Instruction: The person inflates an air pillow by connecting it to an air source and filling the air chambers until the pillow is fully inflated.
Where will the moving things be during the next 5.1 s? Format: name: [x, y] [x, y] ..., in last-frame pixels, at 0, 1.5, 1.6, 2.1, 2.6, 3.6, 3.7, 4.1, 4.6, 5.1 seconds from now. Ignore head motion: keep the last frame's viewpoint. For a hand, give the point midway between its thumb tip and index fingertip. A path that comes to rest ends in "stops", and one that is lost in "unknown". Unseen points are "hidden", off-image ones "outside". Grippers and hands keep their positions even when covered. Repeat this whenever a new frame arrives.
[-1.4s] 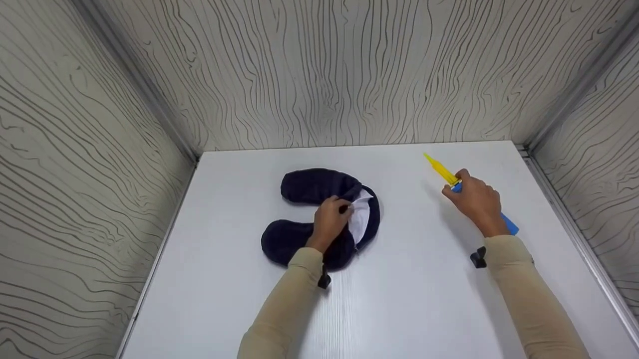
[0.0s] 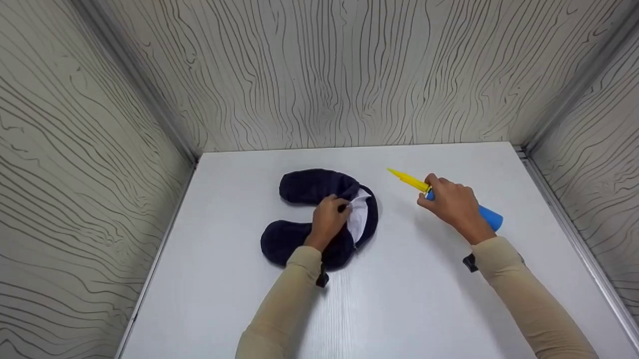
blue hand pump with yellow nozzle: [448, 200] [412, 218] [411, 219] [409, 219] [408, 218] [405, 219] [405, 218] [403, 218] [402, 218] [397, 214]
right hand: [431, 199] [400, 226] [399, 226] [398, 226] [398, 224] [393, 224] [393, 224] [392, 225] [392, 225] [396, 219]

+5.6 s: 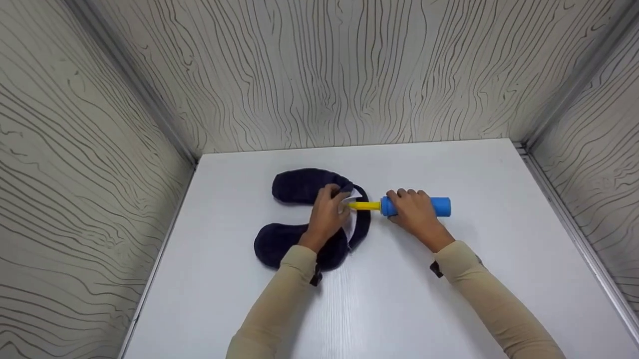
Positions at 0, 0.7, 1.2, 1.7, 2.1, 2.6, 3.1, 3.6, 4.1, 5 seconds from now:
navy U-shaped air pillow: [326, 215] [329, 215] [327, 214] [314, 215] [309, 215] [310, 216] [314, 215] [307, 214] stops
blue hand pump with yellow nozzle: [395, 206] [394, 205] [395, 205] [399, 202] [406, 198] [399, 203] [381, 204] [393, 202] [406, 203] [383, 204]
left hand: [357, 208] [383, 214] [379, 210] [364, 207] [360, 207] [364, 211] [370, 207] [359, 206] [352, 208] [360, 208]
right hand: [397, 215] [396, 214] [396, 215] [407, 211] [419, 206] [408, 213] [389, 213] [404, 212] [421, 213] [391, 213]

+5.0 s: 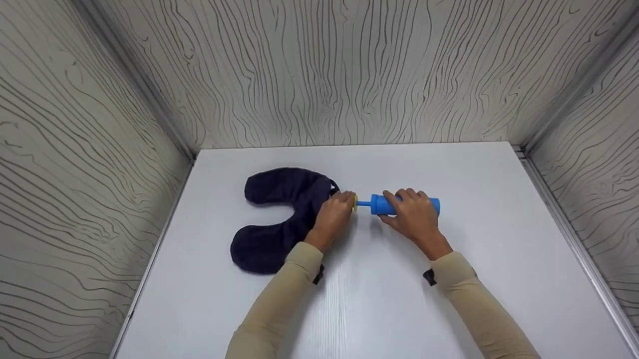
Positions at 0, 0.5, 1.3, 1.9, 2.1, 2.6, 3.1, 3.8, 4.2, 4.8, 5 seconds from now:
blue hand pump with yellow nozzle: [382, 204] [377, 204] [396, 204] [381, 207] [376, 208] [377, 207] [389, 206] [391, 209] [379, 208] stops
left hand: [359, 208] [358, 209] [342, 207] [355, 213] [360, 213] [356, 210] [344, 210] [347, 213] [356, 213] [356, 212] [351, 211]
right hand: [390, 213] [385, 212] [406, 214] [389, 217] [382, 217] [385, 216] [400, 216] [401, 218] [386, 216] [382, 216] [388, 215]

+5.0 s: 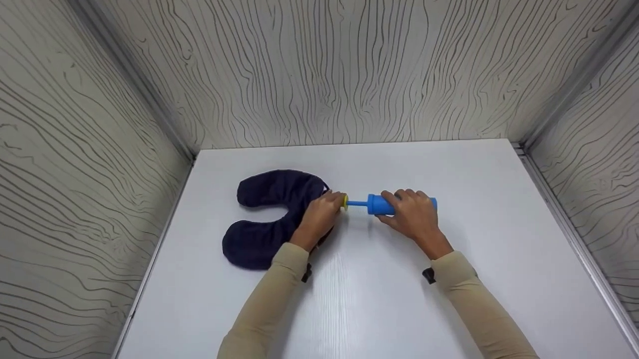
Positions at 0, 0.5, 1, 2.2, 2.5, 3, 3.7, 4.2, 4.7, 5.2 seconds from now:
blue hand pump with yellow nozzle: [378, 204] [390, 204] [376, 205] [385, 204] [393, 202] [382, 208] [370, 209] [380, 206] [391, 206] [375, 206]
left hand: [350, 210] [340, 208] [349, 211] [342, 209] [336, 209] [345, 213] [358, 215] [347, 212] [339, 209] [348, 208]
right hand: [387, 213] [400, 213] [383, 214] [396, 213] [405, 212] [391, 216] [375, 218] [389, 215] [402, 215] [383, 215]

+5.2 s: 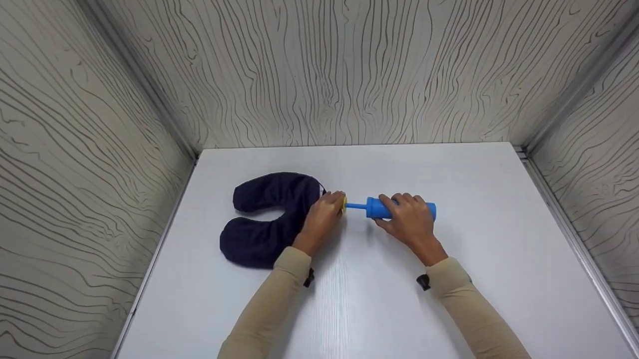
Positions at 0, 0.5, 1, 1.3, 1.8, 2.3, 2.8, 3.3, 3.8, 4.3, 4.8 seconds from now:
blue hand pump with yellow nozzle: [377, 207] [367, 207] [381, 206] [392, 207] [394, 211] [376, 213] [368, 209] [383, 204] [392, 208] [377, 210] [371, 208]
right hand: [385, 216] [372, 216] [389, 215] [402, 217] [404, 220] [379, 221] [373, 218] [396, 214] [406, 216] [387, 218] [382, 217]

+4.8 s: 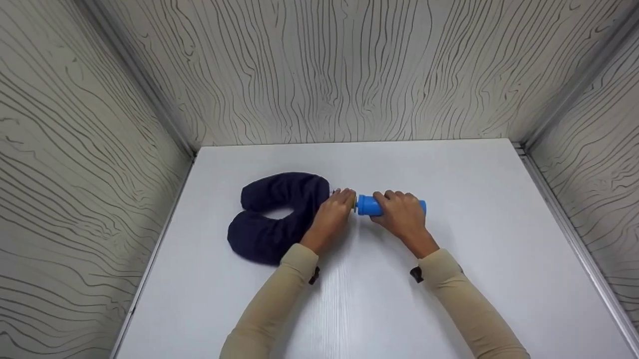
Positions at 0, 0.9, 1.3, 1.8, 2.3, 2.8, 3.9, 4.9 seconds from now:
navy U-shaped air pillow: [303, 213] [282, 210] [286, 211] [294, 212] [290, 210] [282, 208] [292, 212] [279, 210]
blue hand pump with yellow nozzle: [370, 205] [391, 198] [379, 201] [363, 201] [373, 201] [390, 201] [358, 206] [389, 202]
left hand: [355, 207] [331, 199] [341, 201] [350, 202] [340, 200] [332, 199] [346, 205] [329, 202]
right hand: [381, 214] [405, 208] [392, 210] [372, 209] [385, 210] [405, 211] [368, 214] [402, 211]

